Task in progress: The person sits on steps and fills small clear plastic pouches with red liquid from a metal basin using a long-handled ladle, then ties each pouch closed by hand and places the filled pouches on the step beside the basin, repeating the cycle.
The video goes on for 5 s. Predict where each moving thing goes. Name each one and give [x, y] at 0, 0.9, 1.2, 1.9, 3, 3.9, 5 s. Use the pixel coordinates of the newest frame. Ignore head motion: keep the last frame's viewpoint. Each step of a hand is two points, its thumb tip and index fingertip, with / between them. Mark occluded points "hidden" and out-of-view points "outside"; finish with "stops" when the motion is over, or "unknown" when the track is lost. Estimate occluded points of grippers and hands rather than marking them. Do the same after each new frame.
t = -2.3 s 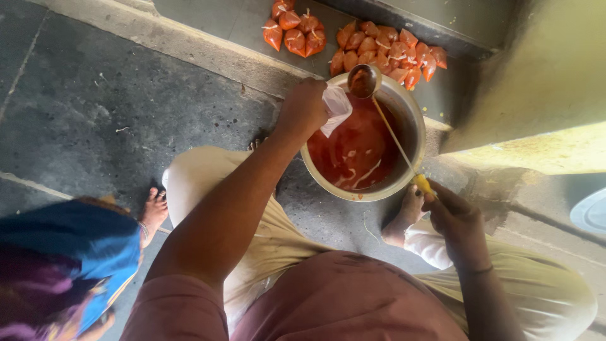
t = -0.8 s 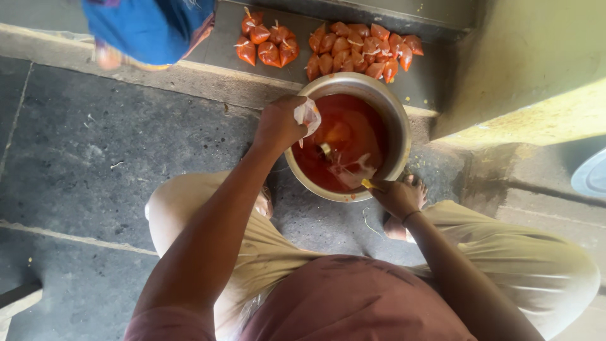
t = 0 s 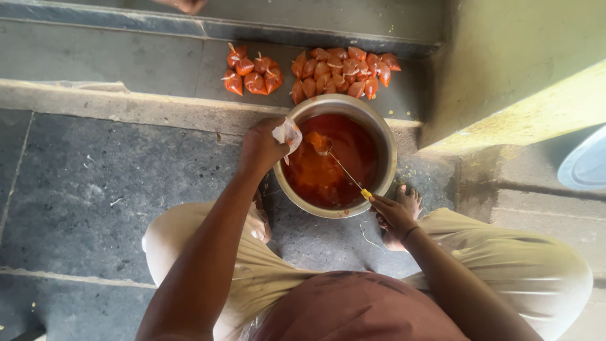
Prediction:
long metal ladle with yellow handle: [348, 176] [353, 163] [353, 165] [354, 160] [353, 176] [352, 161] [371, 186]
right hand: [368, 194]/[363, 192] [394, 206]/[388, 194] [388, 209]/[389, 190] [394, 211]/[393, 191] [378, 197]/[374, 194] [388, 203]/[391, 184] [391, 204]/[390, 196]

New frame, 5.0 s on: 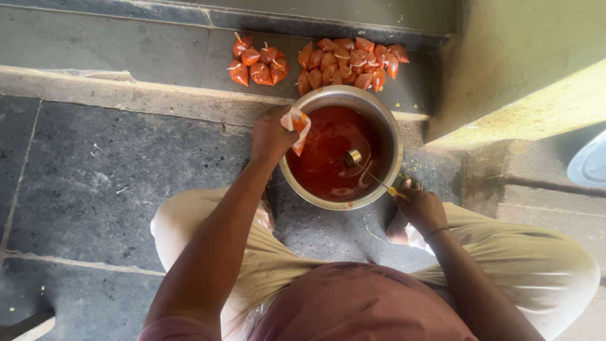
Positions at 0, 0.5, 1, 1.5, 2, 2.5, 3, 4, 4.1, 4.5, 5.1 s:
long metal ladle with yellow handle: [376, 179] [370, 183] [363, 151] [367, 144] [368, 174] [368, 179] [386, 197] stops
small clear plastic pouch with red liquid: [297, 128] [298, 129] [298, 129] [299, 128] [318, 140] [338, 162] [347, 184] [353, 173] [354, 174] [355, 177] [366, 176]
left hand: [295, 132]/[288, 104] [295, 133]/[289, 105] [296, 133]/[289, 105] [296, 134]/[290, 105] [315, 148]/[313, 117] [330, 172]/[340, 143] [340, 196]/[358, 171] [335, 169]/[332, 160] [331, 170]/[328, 161] [339, 190]/[338, 170] [355, 181]/[357, 171]
right hand: [395, 197]/[395, 189] [396, 199]/[396, 199] [405, 196]/[406, 177] [406, 185]/[400, 174] [380, 189]/[379, 181] [369, 183]/[370, 175] [359, 184]/[353, 173] [375, 176]/[380, 176] [374, 178]/[383, 176] [376, 176]/[376, 175] [376, 188]/[384, 158]

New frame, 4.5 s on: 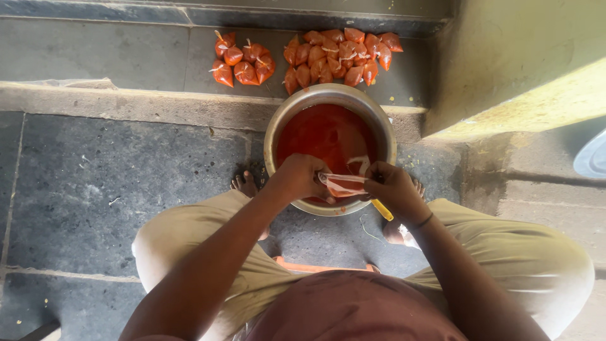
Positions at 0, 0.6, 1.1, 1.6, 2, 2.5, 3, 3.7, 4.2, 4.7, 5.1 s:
small clear plastic pouch with red liquid: [344, 186] [352, 191] [335, 209] [366, 224] [360, 223] [364, 216] [382, 291] [353, 216] [348, 168] [339, 181] [350, 193]
left hand: [327, 201]/[326, 179] [342, 194]/[344, 184] [329, 228]/[333, 195] [353, 215]/[348, 212] [338, 231]/[335, 220] [348, 234]/[333, 208] [337, 308]/[364, 274] [331, 218]/[341, 214] [337, 166]/[332, 166] [329, 186]/[329, 189] [343, 188]/[346, 196]
right hand: [366, 183]/[366, 182] [362, 205]/[369, 174] [359, 213]/[355, 204] [372, 240]/[364, 206] [378, 221]/[373, 212] [393, 228]/[378, 203] [432, 293]/[408, 270] [385, 218]/[378, 211] [370, 184]/[366, 177] [351, 197]/[355, 196] [356, 190]/[355, 185]

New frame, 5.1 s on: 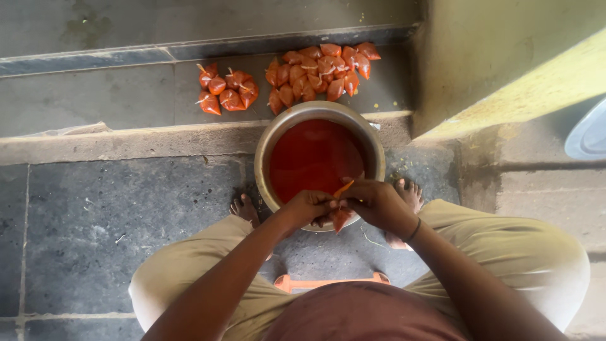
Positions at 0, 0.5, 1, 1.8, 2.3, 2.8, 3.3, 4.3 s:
small clear plastic pouch with red liquid: [341, 208] [344, 213] [349, 216] [331, 204] [334, 190] [334, 195] [335, 195] [339, 219]
left hand: [334, 203]/[339, 210] [339, 214]/[333, 206] [336, 215]/[339, 202] [336, 200]/[333, 200] [329, 185]/[318, 181] [327, 196]/[323, 196] [331, 194]/[325, 199] [337, 212]/[339, 204]

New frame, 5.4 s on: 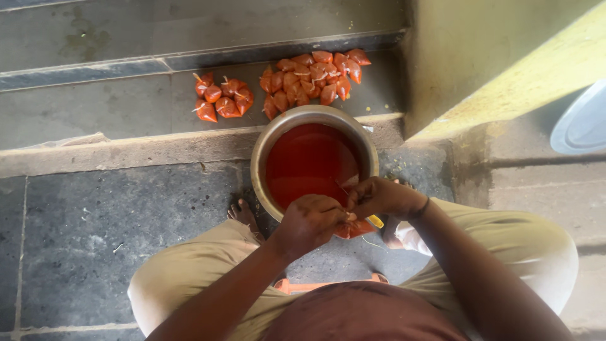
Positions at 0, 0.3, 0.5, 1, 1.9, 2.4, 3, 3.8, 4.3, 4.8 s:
long metal ladle with yellow handle: [369, 217] [369, 217] [369, 217] [369, 217] [369, 217] [369, 217] [333, 184] [341, 184] [345, 194] [349, 204]
small clear plastic pouch with red liquid: [353, 227] [339, 193] [330, 198] [330, 199] [334, 196] [332, 191] [247, 126] [225, 74] stops
left hand: [345, 224]/[346, 219] [332, 200]/[325, 195] [333, 198]/[329, 192] [335, 197]/[335, 192] [337, 200]/[332, 196] [329, 191]/[325, 189] [240, 122]/[240, 129] [222, 84]/[218, 92] [215, 235]/[205, 237] outside
right hand: [353, 217]/[348, 214] [351, 195]/[350, 186] [340, 208]/[335, 200] [338, 207]/[339, 203] [343, 192]/[345, 192] [342, 185]/[346, 189] [349, 191]/[350, 186] [351, 198]/[354, 195] [331, 227]/[331, 218] [317, 296]/[311, 284]

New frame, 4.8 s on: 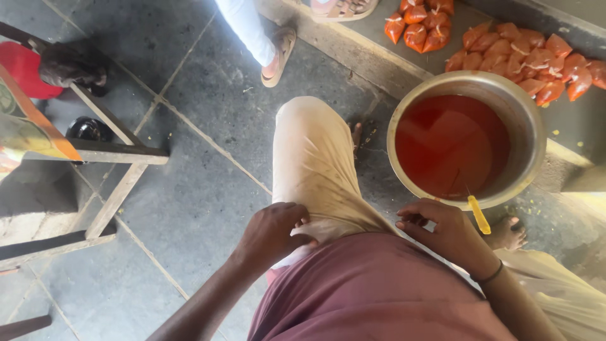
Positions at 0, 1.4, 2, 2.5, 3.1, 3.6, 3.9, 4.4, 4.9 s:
empty clear plastic pouch: hidden [413, 196] [427, 193] [432, 207] [440, 208] [450, 201] [457, 185] [467, 189] [465, 189]
left hand: [317, 240]/[306, 221] [411, 181]/[397, 170] [419, 185]/[416, 150] [428, 196]/[437, 170] [421, 180]/[413, 176] [457, 215]/[447, 197] [436, 178]/[438, 172] [465, 202]/[463, 170] [445, 206]/[433, 195]
right hand: [401, 226]/[401, 215] [438, 195]/[434, 181] [458, 196]/[459, 186] [459, 219]/[457, 190] [462, 211]/[453, 204] [451, 205]/[454, 203] [481, 198]/[476, 193] [472, 197]/[453, 201] [462, 197]/[447, 204]

